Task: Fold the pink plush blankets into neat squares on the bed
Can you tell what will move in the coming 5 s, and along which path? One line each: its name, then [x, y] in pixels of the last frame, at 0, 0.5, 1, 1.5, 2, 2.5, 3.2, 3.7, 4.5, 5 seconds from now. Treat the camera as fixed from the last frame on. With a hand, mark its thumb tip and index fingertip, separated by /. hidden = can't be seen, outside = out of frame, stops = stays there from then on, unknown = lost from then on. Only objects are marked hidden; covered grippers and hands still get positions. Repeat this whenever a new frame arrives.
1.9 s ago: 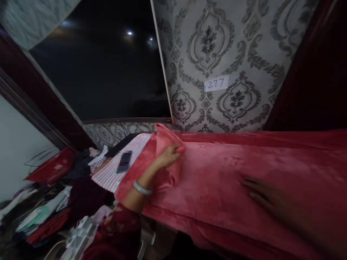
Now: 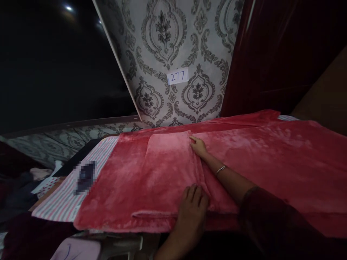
pink plush blanket: [239, 170] [225, 172] [225, 172] [219, 174] [192, 170] [204, 175] [202, 175] [199, 176] [199, 177] [198, 172]
left hand: [200, 209]/[209, 195] [148, 182]/[144, 173] unknown
right hand: [191, 142]/[187, 135] [189, 141]/[186, 132] [178, 143]/[173, 138] [177, 140]/[175, 139] [150, 129]/[149, 125] [161, 134]/[161, 131] [161, 140]/[160, 134] [161, 137]/[160, 131] [160, 140]/[160, 136] [145, 165]/[147, 153]

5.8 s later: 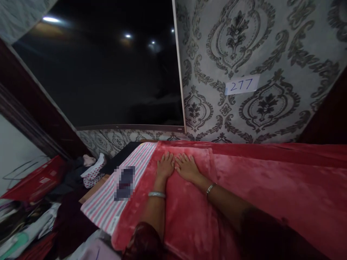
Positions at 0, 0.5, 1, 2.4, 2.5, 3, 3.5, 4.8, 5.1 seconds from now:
pink plush blanket: [252, 206] [252, 206] [252, 206] [252, 206] [252, 206] [224, 183] [226, 185] [228, 181] [225, 179]
left hand: [173, 160]/[172, 154] [174, 159]/[173, 152] [171, 179]/[173, 169] [194, 167]/[192, 157] [208, 162]/[204, 152] [229, 159]/[223, 151] [225, 159]/[221, 150] unknown
right hand: [175, 165]/[174, 157] [200, 167]/[204, 158] [168, 192]/[171, 173] [254, 205]/[240, 180] [260, 198]/[248, 176] outside outside outside unknown

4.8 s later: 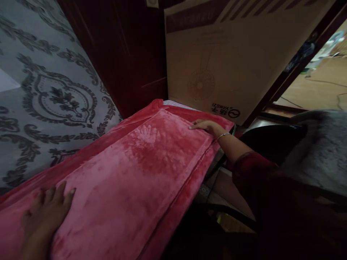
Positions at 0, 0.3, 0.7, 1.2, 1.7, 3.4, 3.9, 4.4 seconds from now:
right hand: [187, 129]/[188, 130] [193, 130]/[197, 132] [196, 131]/[201, 134] [198, 131]/[203, 133] [199, 131]/[204, 133] [195, 129]/[199, 132] unknown

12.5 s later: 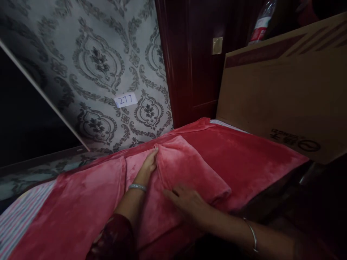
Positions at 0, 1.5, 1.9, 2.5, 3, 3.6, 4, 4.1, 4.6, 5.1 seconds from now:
pink plush blanket: [144, 191] [139, 199] [137, 199] [139, 196] [138, 197] [138, 200] [136, 203] [136, 203] [137, 201] [136, 192]
left hand: [160, 147]/[162, 150] [148, 174]/[142, 165] [156, 206]/[151, 200] [152, 200]/[148, 195] [158, 214]/[154, 203] [149, 192]/[145, 182] [145, 156]/[135, 150] [143, 156]/[135, 151] [144, 152]/[140, 156] [141, 151]/[140, 152]
right hand: [176, 203]/[163, 194] [149, 218]/[139, 209] [193, 208]/[184, 194] [210, 189]/[214, 170] [212, 198]/[209, 177] [215, 197]/[209, 181] [215, 199]/[208, 181] [214, 200]/[209, 181] [196, 154]/[192, 149] [166, 138]/[169, 142]

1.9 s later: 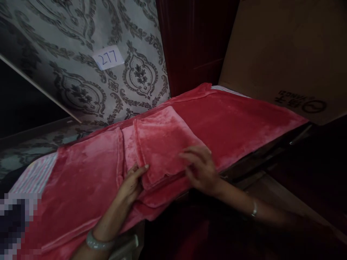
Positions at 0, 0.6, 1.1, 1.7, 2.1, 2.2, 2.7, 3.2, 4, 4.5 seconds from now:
left hand: [151, 167]/[147, 163] [148, 162]/[144, 158] [154, 173]/[150, 165] [145, 156]/[141, 149] [138, 126]/[128, 121] [137, 127]/[128, 122] [137, 123]/[134, 127] [134, 121]/[134, 123] [134, 127]/[133, 128] [131, 127]/[132, 127]
right hand: [186, 166]/[178, 154] [203, 151]/[208, 134] [205, 158]/[203, 141] [207, 157]/[203, 145] [207, 159]/[202, 145] [206, 160]/[202, 145] [191, 121]/[188, 117] [160, 106]/[163, 111] [161, 113]/[164, 114] [160, 112]/[163, 114]

